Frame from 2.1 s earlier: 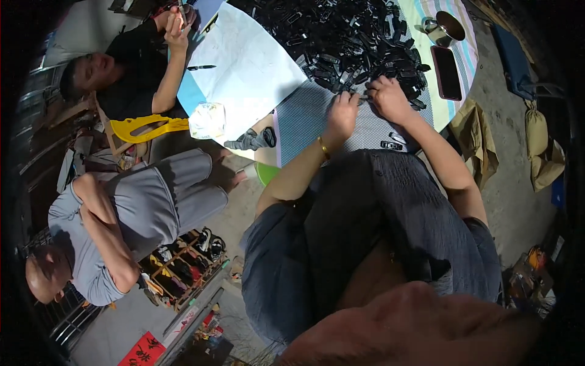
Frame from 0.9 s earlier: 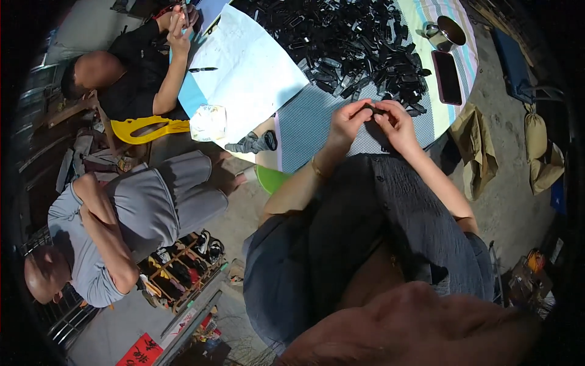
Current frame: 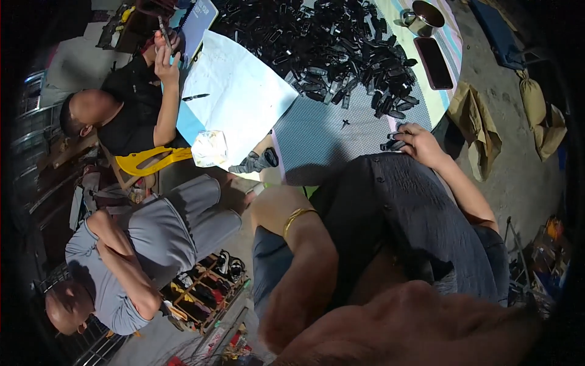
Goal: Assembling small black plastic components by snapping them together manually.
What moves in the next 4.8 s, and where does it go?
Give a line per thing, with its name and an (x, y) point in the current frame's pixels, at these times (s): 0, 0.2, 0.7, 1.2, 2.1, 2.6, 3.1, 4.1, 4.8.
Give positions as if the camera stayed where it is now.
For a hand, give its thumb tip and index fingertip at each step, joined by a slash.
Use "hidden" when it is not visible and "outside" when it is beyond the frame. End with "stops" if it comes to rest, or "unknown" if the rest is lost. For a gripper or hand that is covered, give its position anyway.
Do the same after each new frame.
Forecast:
black plastic clip: (396, 136) (390, 136) (421, 151) hidden hidden hidden hidden hidden hidden
black plastic clip: (393, 144) (389, 143) (420, 152) hidden hidden hidden hidden hidden hidden
black plastic clip: (388, 147) (385, 147) (418, 152) hidden hidden hidden hidden hidden hidden
black plastic clip: hidden hidden hidden hidden (346, 92) (360, 106) (360, 105) (366, 138) (366, 138)
left hand: (368, 144)/(376, 134) (384, 166)/(394, 157) (400, 211)/(411, 206) (399, 255)/(409, 251) (351, 110)/(346, 101) (356, 112)/(355, 99) (357, 110)/(357, 100) (361, 108)/(360, 96) (348, 107)/(347, 102)
right hand: (401, 152)/(396, 138) (395, 151)/(388, 137) (427, 159)/(419, 146) (372, 70)/(362, 60) (379, 119)/(378, 107) (364, 114)/(361, 103) (363, 115)/(365, 104) (363, 83)/(356, 62) (352, 97)/(363, 95)

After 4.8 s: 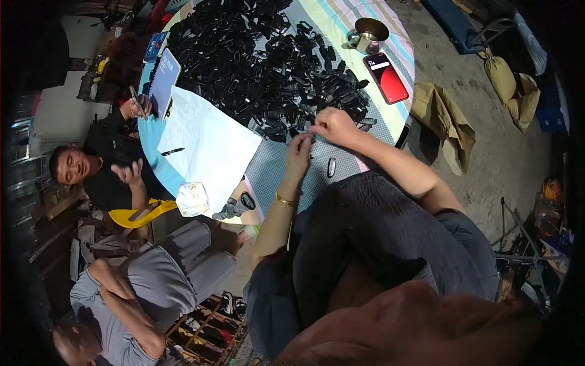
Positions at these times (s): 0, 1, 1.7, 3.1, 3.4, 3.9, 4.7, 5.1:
black plastic clip: (309, 136) (331, 148) (332, 151) (317, 163) (320, 170) stops
left hand: (310, 141)/(309, 137) (328, 153)/(327, 138) (321, 147)/(322, 136) (320, 165)/(317, 159) (318, 155)/(314, 146) (305, 134)/(300, 124) (307, 147)/(304, 138) (311, 153)/(315, 141)
right hand: (311, 133)/(321, 128) (332, 157)/(333, 147) (332, 158)/(334, 155) (388, 76)/(390, 57) (383, 100)/(398, 72) (388, 104)/(387, 91) (401, 111)/(401, 104) (396, 96)/(397, 89)

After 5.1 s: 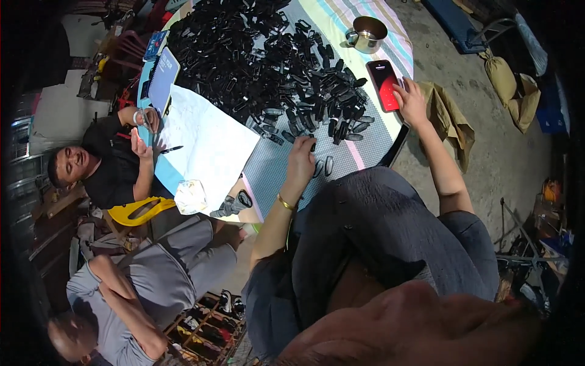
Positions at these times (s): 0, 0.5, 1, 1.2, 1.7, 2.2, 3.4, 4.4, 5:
black plastic clip: (312, 145) (305, 145) (304, 152) (303, 151) (313, 149) (325, 146) (330, 156) (305, 168) (324, 167)
left hand: (308, 151)/(312, 140) (306, 151)/(302, 139) (305, 159)/(301, 149) (300, 156)/(297, 149) (315, 154)/(316, 145) (321, 151)/(320, 139) (323, 157)/(327, 149) (310, 168)/(304, 164) (331, 172)/(325, 164)
right hand: (394, 95)/(395, 87) (375, 117)/(374, 111) (308, 144)/(306, 137) (309, 139)/(308, 135) (315, 140)/(313, 133) (331, 151)/(324, 137) (327, 165)/(327, 158) (373, 122)/(369, 114) (390, 239)/(386, 246)

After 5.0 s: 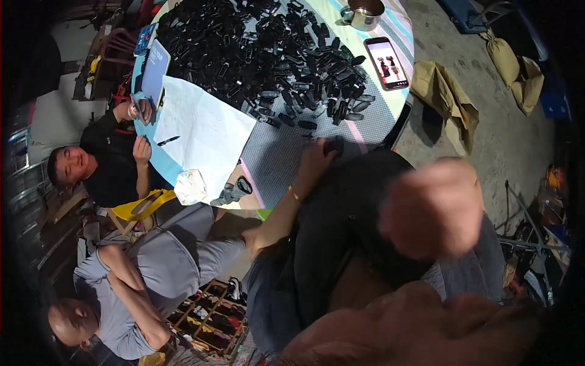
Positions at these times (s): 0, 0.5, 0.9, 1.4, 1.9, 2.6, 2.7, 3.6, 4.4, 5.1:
black plastic clip: (307, 124) (307, 124) (307, 124) (307, 124) (307, 124) (317, 130) (317, 130) (287, 128) (294, 131) (304, 133)
left hand: (335, 154)/(328, 146) (228, 280)/(281, 284) (275, 350)/(299, 338) (309, 160)/(307, 151) (307, 133)/(300, 120) (314, 142)/(314, 127) (318, 139)/(315, 127) (289, 131)/(283, 119) (295, 133)/(294, 123) (307, 134)/(304, 124)
right hand: (399, 227)/(395, 234) (394, 101)/(392, 86) (400, 92)/(400, 78) (400, 82)/(405, 59) (381, 112)/(376, 100) (341, 149)/(333, 143) (342, 144)/(335, 138) (298, 142)/(288, 127) (352, 100)/(350, 95) (310, 96)/(309, 93)

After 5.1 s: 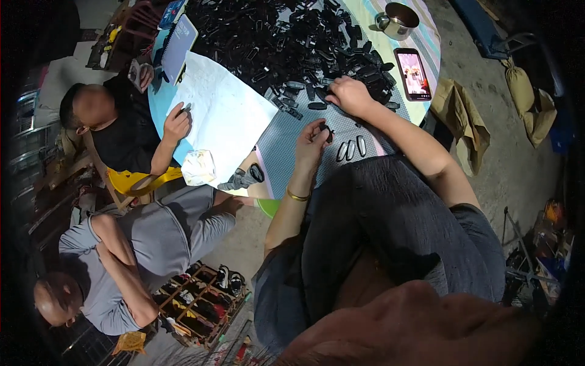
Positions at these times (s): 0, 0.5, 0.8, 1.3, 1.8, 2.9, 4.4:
black plastic clip: (324, 129) (324, 124) (324, 118) (337, 121) (336, 123) (336, 156) (336, 156)
right hand: (333, 94)/(332, 91) (336, 99)/(335, 93) (338, 101)/(335, 90) (343, 119)/(339, 119) (341, 126)/(342, 121) (328, 105)/(322, 96) (344, 131)/(338, 118)

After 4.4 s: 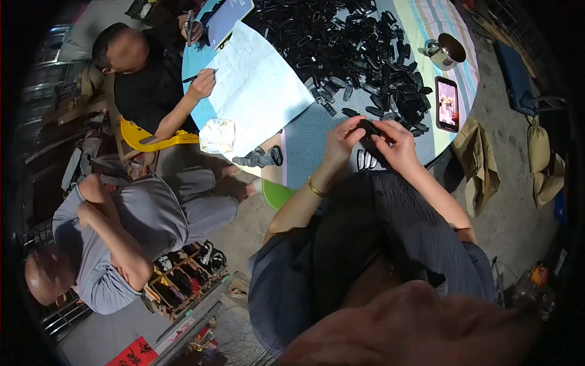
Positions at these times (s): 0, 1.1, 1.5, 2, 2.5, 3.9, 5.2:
black plastic clip: (367, 128) (363, 139) (366, 144) (359, 147) (349, 124) (360, 133) (353, 153)
left hand: (360, 130)/(363, 116) (355, 135)/(363, 130) (365, 145)/(365, 132) (356, 157)/(353, 140) (350, 129)/(343, 122) (354, 129)/(358, 120) (353, 125)/(350, 116)
right hand: (375, 139)/(373, 124) (361, 148)/(362, 141) (363, 157)/(363, 143) (363, 159)/(359, 149) (374, 92)/(373, 89) (359, 143)/(361, 146) (369, 142)/(362, 137)

